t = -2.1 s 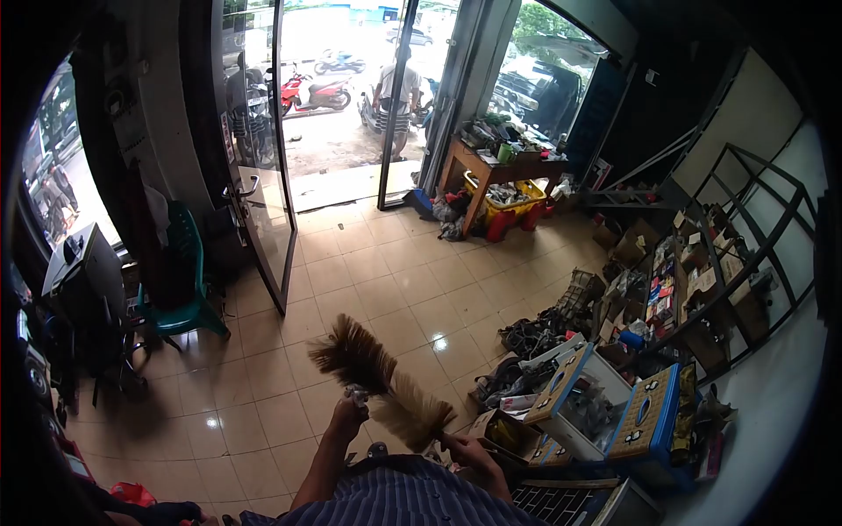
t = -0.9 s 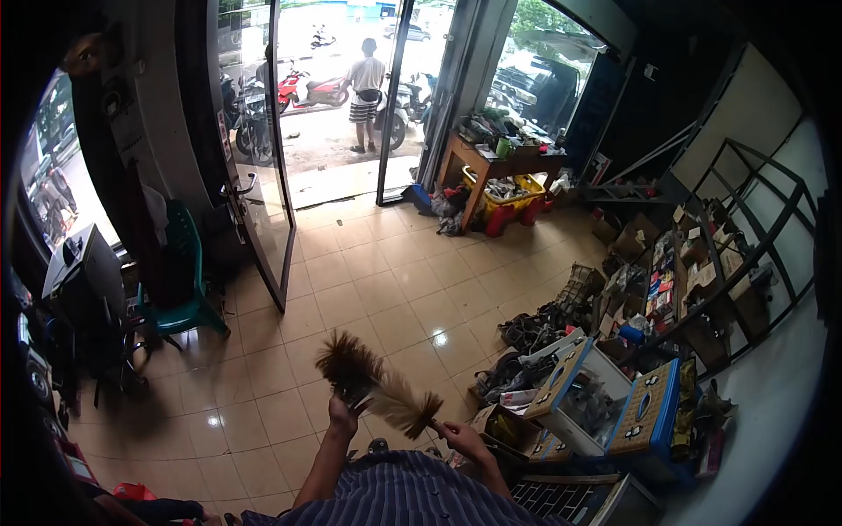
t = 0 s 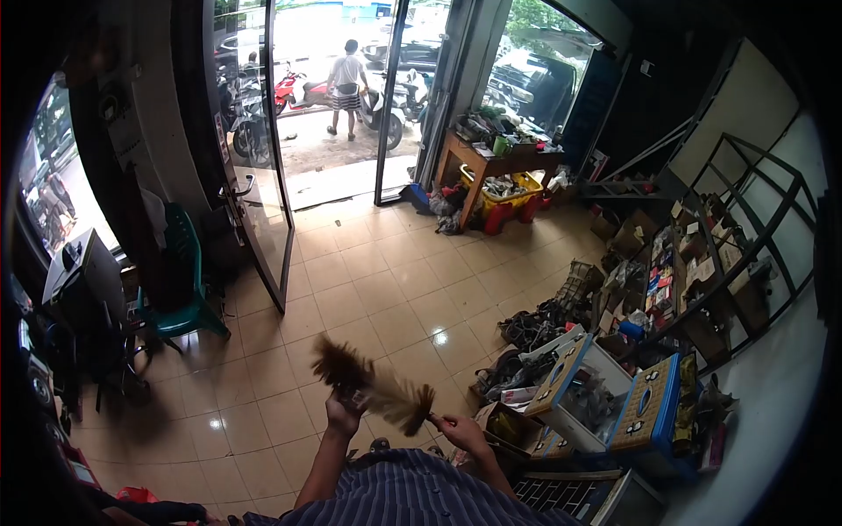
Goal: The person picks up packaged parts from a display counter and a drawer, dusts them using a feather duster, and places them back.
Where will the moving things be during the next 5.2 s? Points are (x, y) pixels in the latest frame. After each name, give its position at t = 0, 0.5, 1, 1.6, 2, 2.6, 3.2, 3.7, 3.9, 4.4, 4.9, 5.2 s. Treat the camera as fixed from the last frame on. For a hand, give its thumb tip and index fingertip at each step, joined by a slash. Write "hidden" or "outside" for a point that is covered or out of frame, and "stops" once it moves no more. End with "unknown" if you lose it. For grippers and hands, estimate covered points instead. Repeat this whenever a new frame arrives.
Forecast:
brown feather duster: (374, 387) (374, 391) (382, 402) (385, 408) (418, 376) (478, 391) (528, 399) (537, 433) (534, 446) (537, 473) (531, 508) outside
small clear parts packet: (355, 396) (353, 403) (354, 398) (354, 392) (353, 397) (440, 392) (517, 370) (608, 374) (613, 387) hidden hidden hidden
clear packet with red-labelled part: hidden hidden hidden hidden hidden outside outside outside outside outside outside (624, 519)
left hand: (337, 383)/(351, 371) (340, 389)/(355, 379) (342, 390)/(356, 381) (343, 391)/(350, 390) (354, 393)/(356, 396) (443, 394)/(439, 388) (520, 374)/(516, 369) (612, 369)/(611, 373) (615, 384)/(615, 388) (636, 442)/(631, 446) outside (632, 522)/(634, 525)
right hand: (434, 419)/(446, 430) (438, 423)/(445, 437) (446, 432)/(452, 441) (441, 438)/(450, 442) (460, 427)/(463, 435) (522, 433)/(522, 435) (549, 448)/(542, 453) (545, 462)/(536, 478) (533, 470)/(520, 485) (527, 487)/(509, 497) outside outside

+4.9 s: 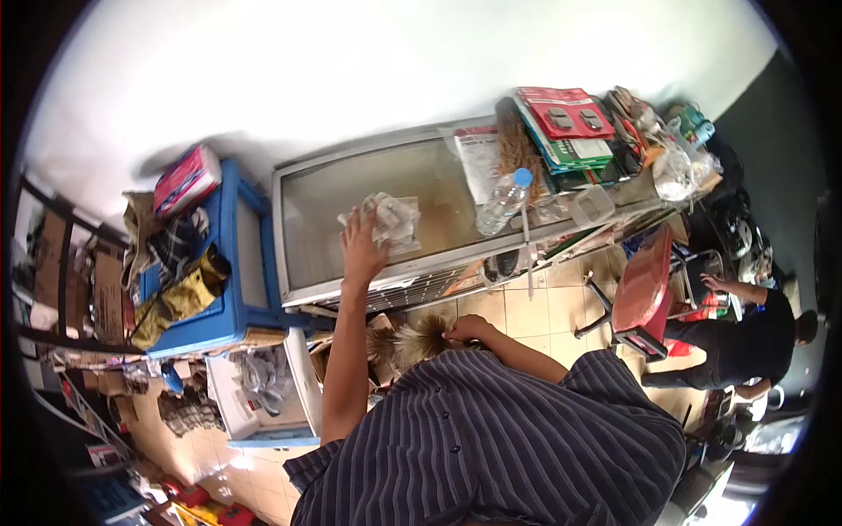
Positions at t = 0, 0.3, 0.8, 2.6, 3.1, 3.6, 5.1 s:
brown feather duster: (405, 342) (428, 330) (375, 351) outside outside (493, 525) outside
clear packet with red-labelled part: (370, 217) (332, 231) (267, 355) hidden (498, 519) outside (498, 518)
left hand: (386, 240)/(375, 210) (337, 237)/(337, 224) (253, 382)/(255, 352) outside outside outside (520, 524)/outside
right hand: (444, 338)/(461, 337) (460, 327)/(476, 325) (431, 324)/(448, 325) (444, 516)/(441, 501) (434, 506)/(426, 490) (438, 521)/(429, 506) (419, 513)/(414, 499)

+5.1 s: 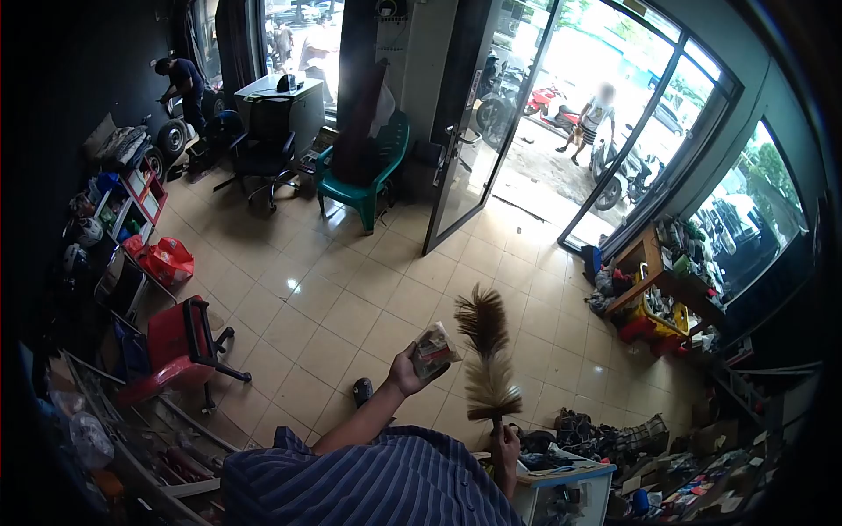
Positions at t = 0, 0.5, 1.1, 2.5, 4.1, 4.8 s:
brown feather duster: (488, 356) (443, 379) (475, 369) (475, 374) (451, 377) (467, 371)
clear packet with red-labelled part: (432, 351) (440, 342) (434, 353) (444, 357) (411, 372) (423, 361)
left hand: (418, 343)/(439, 336) (415, 340)/(437, 337) (425, 344)/(440, 338) (434, 348)/(451, 349) (412, 357)/(422, 353) (426, 369)/(431, 368)

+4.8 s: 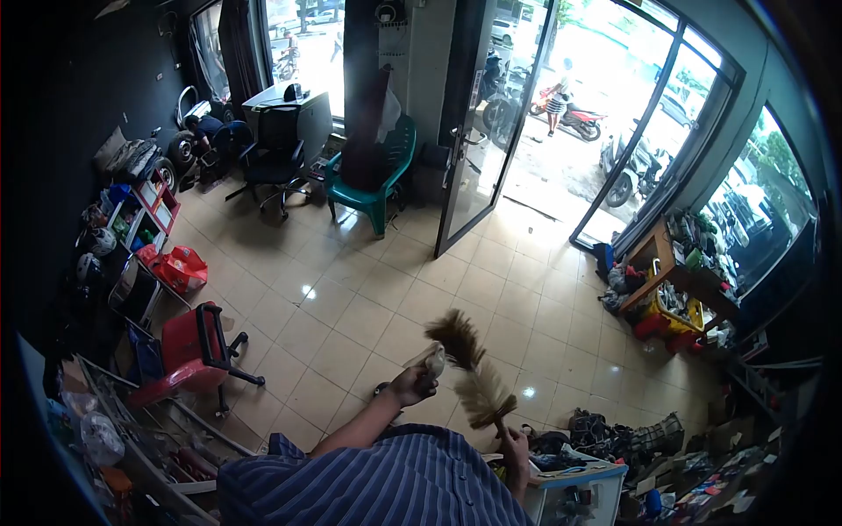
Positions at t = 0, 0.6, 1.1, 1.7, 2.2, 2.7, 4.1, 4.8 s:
brown feather duster: (472, 370) (442, 338) (413, 301) (404, 296) (438, 314) (397, 308) (410, 311) (418, 320)
clear packet with red-labelled part: (428, 360) (411, 330) (392, 288) (402, 300) (411, 308) (410, 300) hidden (394, 303)
left hand: (431, 368)/(436, 367) (410, 335)/(418, 334) (391, 295)/(397, 293) (392, 315)/(397, 315) (407, 317)/(408, 320) (402, 314)/(411, 304) (396, 308)/(398, 312) (389, 310)/(394, 311)
right hand: (505, 424)/(500, 438) (470, 395)/(466, 413) (440, 354)/(438, 372) (434, 348)/(434, 365) (443, 364)/(446, 384) (427, 363)/(426, 382) (437, 367)/(431, 387) (427, 365)/(427, 381)

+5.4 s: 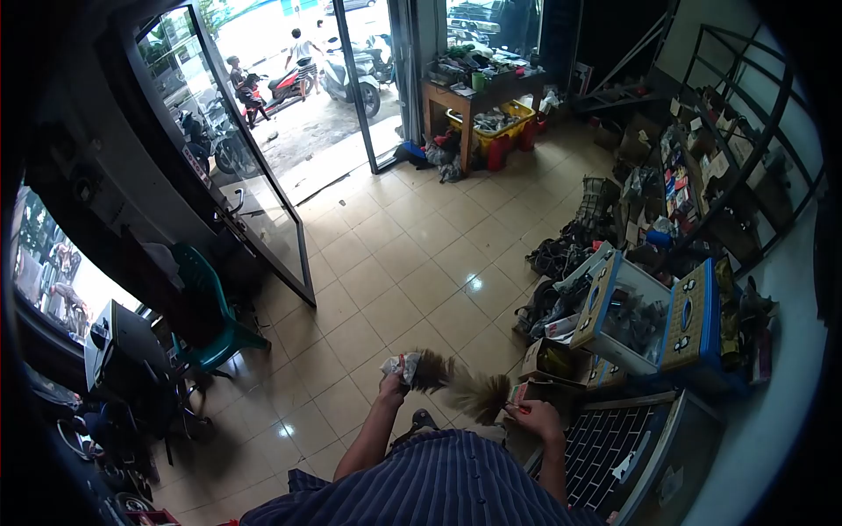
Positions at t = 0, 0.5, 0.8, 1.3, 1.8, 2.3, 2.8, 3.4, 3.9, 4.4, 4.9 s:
brown feather duster: (453, 384) (538, 343) (611, 335) (568, 396) (552, 447) (573, 461) (577, 478) (639, 411) (640, 314) (609, 267) (555, 276)
clear packet with red-labelled part: (403, 367) (485, 349) (559, 330) (639, 315) (634, 335) hidden hidden hidden hidden hidden hidden
clear Yamaha packet with dark part: (671, 483) (671, 483) (671, 483) (671, 483) (671, 483) (671, 483) (674, 482) (709, 360) (656, 297) (576, 225) hidden
left hand: (402, 365)/(404, 364) (486, 341)/(491, 338) (555, 336)/(563, 335) (636, 322)/(638, 321) (634, 340)/(636, 341) (675, 467)/(683, 468) (681, 486)/(677, 485) (712, 345)/(716, 352) (647, 265)/(655, 265) (571, 215)/(585, 212) (536, 218)/(550, 215)
right hand: (510, 409)/(520, 411) (587, 390)/(588, 393) (628, 394)/(624, 401) (558, 449)/(538, 454) (519, 464)/(498, 457) (546, 478)/(525, 475) (554, 497)/(532, 497) (622, 456)/(608, 467) (642, 385)/(631, 396) (614, 340)/(604, 349) (591, 334)/(588, 344)

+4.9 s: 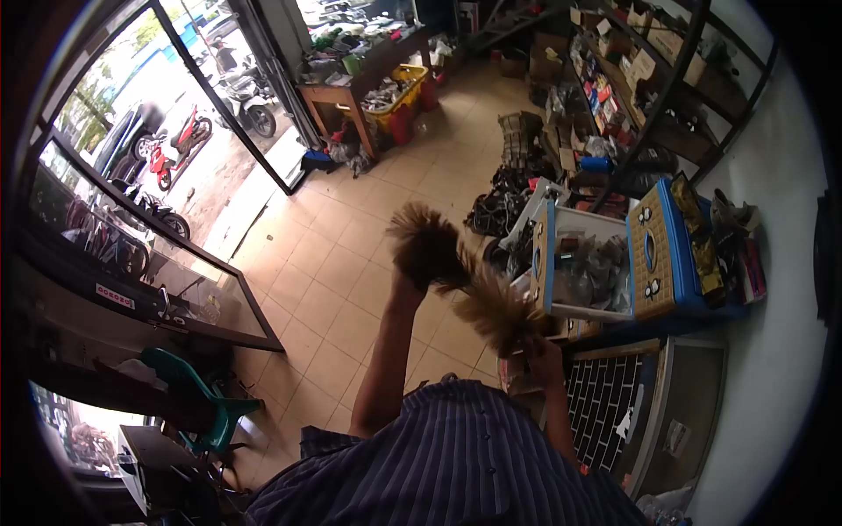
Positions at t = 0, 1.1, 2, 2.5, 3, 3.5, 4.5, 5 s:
brown feather duster: (467, 283) (466, 291) (453, 296) (448, 333) (527, 409) (553, 435) (567, 450) (619, 353)
clear Yamaha packet with dark part: hidden (394, 300) (378, 315) (471, 312) (553, 305) (609, 287) hidden hidden
flat white Yamaha packet: (675, 438) (675, 438) (675, 438) (675, 438) (675, 438) (675, 438) (687, 428) (592, 279)
left hand: (413, 236)/(431, 222) (373, 301)/(391, 285) (368, 317)/(374, 303) (406, 318)/(425, 311) (556, 303)/(566, 304) (611, 284)/(612, 287) (688, 434)/(685, 431) (599, 283)/(604, 280)
right hand: (528, 338)/(530, 345) (513, 351)/(519, 349) (506, 358)/(509, 364) (522, 378)/(524, 379) (538, 443)/(534, 459) (542, 470)/(524, 478) (535, 480)/(524, 484) (613, 425)/(601, 435)

